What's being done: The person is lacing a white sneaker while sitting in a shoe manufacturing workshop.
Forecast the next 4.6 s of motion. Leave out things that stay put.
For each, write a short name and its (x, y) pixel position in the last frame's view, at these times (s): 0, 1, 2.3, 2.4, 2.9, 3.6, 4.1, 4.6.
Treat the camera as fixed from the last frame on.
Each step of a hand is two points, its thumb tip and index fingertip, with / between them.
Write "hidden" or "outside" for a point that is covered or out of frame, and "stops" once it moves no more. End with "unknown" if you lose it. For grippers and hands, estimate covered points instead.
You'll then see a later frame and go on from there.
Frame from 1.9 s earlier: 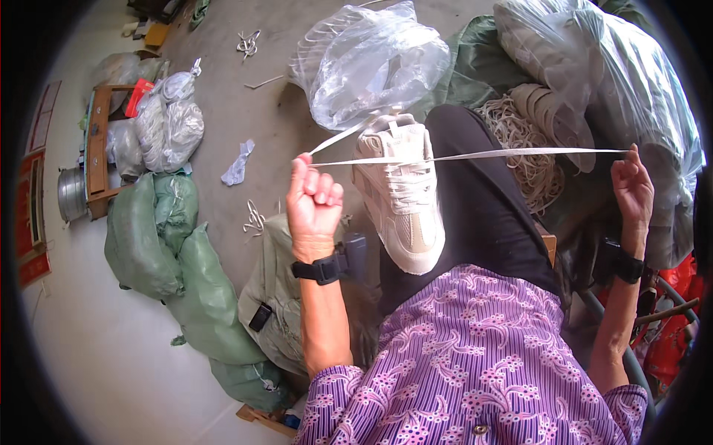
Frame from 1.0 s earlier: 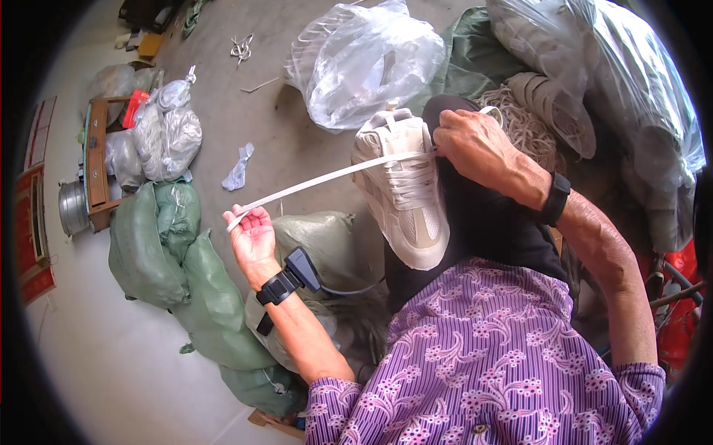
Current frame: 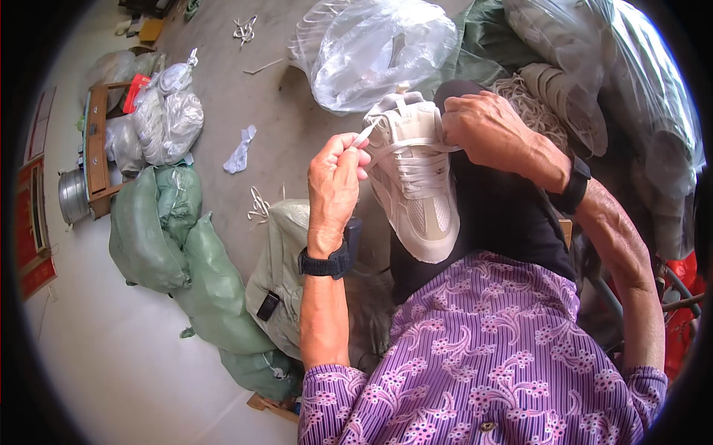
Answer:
white flat shoelace: (410, 146) (413, 145) (418, 149) (420, 155) (421, 145) (426, 137) (424, 139) (439, 145)
left hand: (356, 144)/(366, 140) (377, 149)/(377, 151) (385, 138)/(391, 151) (386, 142)/(395, 154) (379, 139)/(389, 143) (343, 139)/(351, 116) (361, 132)/(361, 128) (435, 127)/(442, 129)
right hand: (463, 136)/(461, 135) (455, 135)/(462, 134) (427, 119)/(421, 111) (410, 130)/(401, 124) (428, 112)/(425, 110) (560, 82)/(563, 83) (528, 84)/(527, 79) (455, 133)/(450, 130)

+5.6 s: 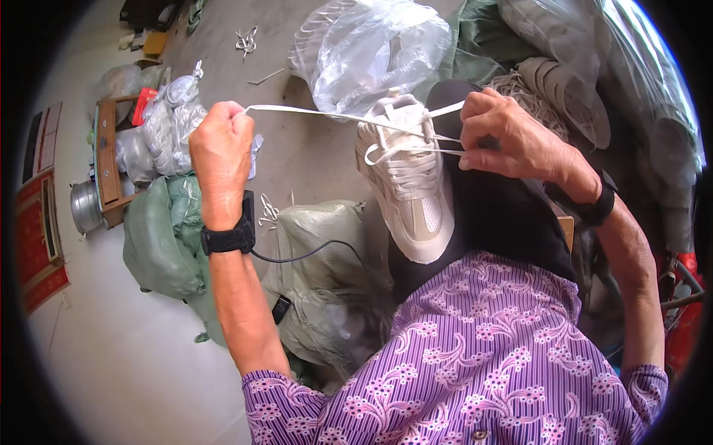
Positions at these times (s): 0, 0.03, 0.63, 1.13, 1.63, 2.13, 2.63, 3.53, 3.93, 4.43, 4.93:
white flat shoelace: (405, 142) (405, 141) (402, 155) (398, 164) (412, 151) (411, 151) (407, 146) (399, 150) (401, 151) (402, 150) (408, 150)
left hand: (240, 114)/(242, 113) (232, 115)/(234, 113) (362, 134)/(356, 141) (362, 157)/(361, 163) (396, 119)/(403, 106) (376, 136)/(364, 143) (261, 148)/(284, 140) (316, 138)/(321, 122) (348, 143)/(354, 144) (362, 144)/(363, 138) (376, 136)/(375, 128)
right hand: (468, 164)/(479, 152) (466, 159)/(476, 148) (417, 133)/(414, 131) (409, 135)/(405, 132) (435, 127)/(435, 117) (541, 96)/(541, 89) (546, 63)/(528, 56) (454, 133)/(451, 126) (449, 131)/(449, 128) stops

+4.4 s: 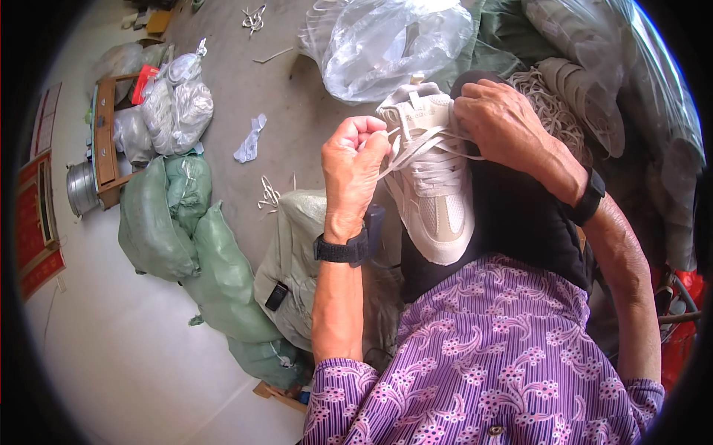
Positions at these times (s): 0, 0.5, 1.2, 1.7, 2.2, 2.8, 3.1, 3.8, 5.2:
white flat shoelace: (426, 140) (432, 141) (427, 150) (438, 137) (441, 136) (457, 142) (458, 143) (459, 138) (429, 139)
left hand: (385, 130)/(385, 124) (399, 122)/(398, 114) (394, 132)/(398, 135) (394, 114)/(394, 108) (396, 98)/(395, 99) (442, 117)/(445, 118) (441, 124)/(443, 119) (447, 122)/(449, 119) (392, 138)/(386, 142)
right hand: (473, 124)/(473, 121) (473, 125)/(474, 121) (414, 123)/(402, 118) (503, 83)/(506, 83) (482, 104)/(479, 96) (465, 119)/(468, 117) (468, 120)/(471, 119) (480, 114)/(476, 112) (473, 126)/(476, 115)

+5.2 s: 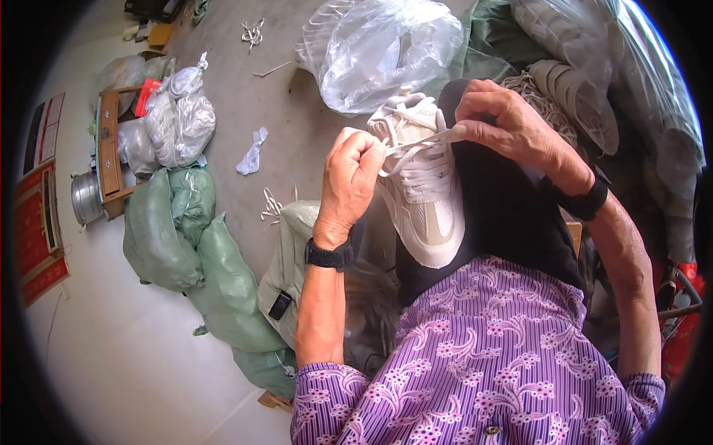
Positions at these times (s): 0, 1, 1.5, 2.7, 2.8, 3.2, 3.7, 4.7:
left hand: (383, 148)/(378, 152) (382, 139)/(384, 145) (379, 145)/(384, 150) (382, 145)/(387, 149) (381, 144)/(387, 148) (379, 136)/(384, 138) (386, 146)/(387, 151) (364, 143)/(372, 146)
right hand: (459, 133)/(462, 122) (467, 141)/(461, 126) (486, 159)/(492, 158) (469, 147)/(469, 138) (459, 116)/(459, 109) (425, 110)/(425, 105) (436, 109)/(438, 100) (465, 138)/(469, 134)

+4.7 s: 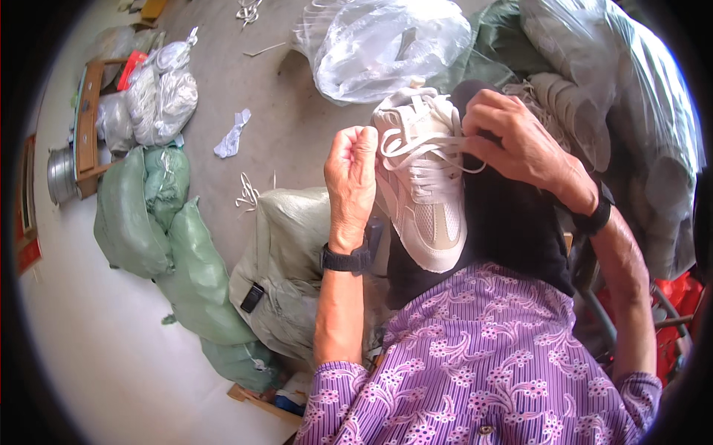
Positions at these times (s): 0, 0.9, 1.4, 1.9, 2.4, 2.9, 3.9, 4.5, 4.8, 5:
white sneaker upper: (422, 184) (419, 172) (415, 142) (601, 308) (608, 270) (587, 204) (496, 212) (496, 221) (522, 192) (536, 186)
white sneaker upper: hidden (372, 177) (242, 139) (386, 227) (550, 178) (484, 206) (476, 155) (469, 184) (516, 152) (537, 129)
white flat shoelace: (423, 146) (455, 147) (424, 95) (546, 253) (597, 211) hidden hidden hidden hidden hidden
small white shoelace bundle: hidden hidden hidden hidden hidden hidden hidden (619, 145) (685, 174) hidden
left hand: (370, 132)/(376, 137) (364, 183)/(371, 179) (216, 166)/(210, 141) (390, 292)/(313, 148) (540, 110)/(539, 80) (544, 128)/(537, 111) (476, 133)/(447, 98) (464, 126)/(455, 91) (460, 105)/(463, 95) (474, 108)/(477, 100)
right hand: (477, 141)/(482, 137) (465, 267)/(448, 197) (463, 195)/(446, 161) (663, 219)/(646, 201) (662, 249)/(656, 234) (642, 211)/(637, 194) (592, 186)/(581, 174) (622, 158)/(618, 149) unknown

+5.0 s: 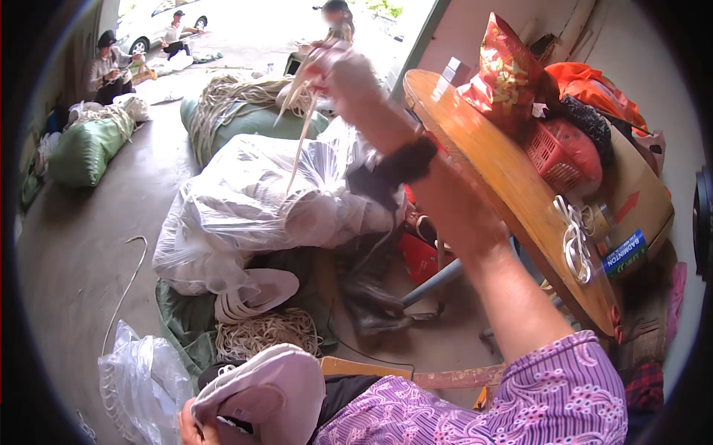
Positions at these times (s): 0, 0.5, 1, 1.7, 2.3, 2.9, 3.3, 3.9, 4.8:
white sneaker upper: (267, 398) (278, 419) (281, 431) (313, 278) (285, 287) (265, 295) (259, 289) stops
white sneaker upper: (232, 376) (234, 382) (236, 415) (275, 276) (268, 295) (238, 302) stops
small white shoelace bundle: (303, 95) (545, 124) hidden hidden hidden hidden hidden hidden hidden
white flat shoelace: hidden hidden hidden hidden hidden hidden hidden (258, 340) (227, 310)
clear plastic bag of shoe uppers: (145, 387) (145, 387) (145, 387) (145, 387) (145, 387) (145, 387) (145, 387) (145, 387) (163, 407)
left hand: (206, 421)/(204, 411) (212, 420)/(202, 407) (256, 425)/(220, 406) (219, 429)/(208, 424) (219, 443)/(213, 441) (220, 444)/(210, 442) (215, 443)/(210, 439) (184, 425)/(188, 427) (163, 443)/outside
right hand: (312, 58)/(310, 46) (546, 84)/(548, 88) (277, 409)/(236, 391) (308, 253)/(304, 250) (279, 277)/(277, 272) (262, 275)/(261, 263) (240, 301)/(246, 297) (260, 339)/(259, 337) (227, 288)/(225, 288)

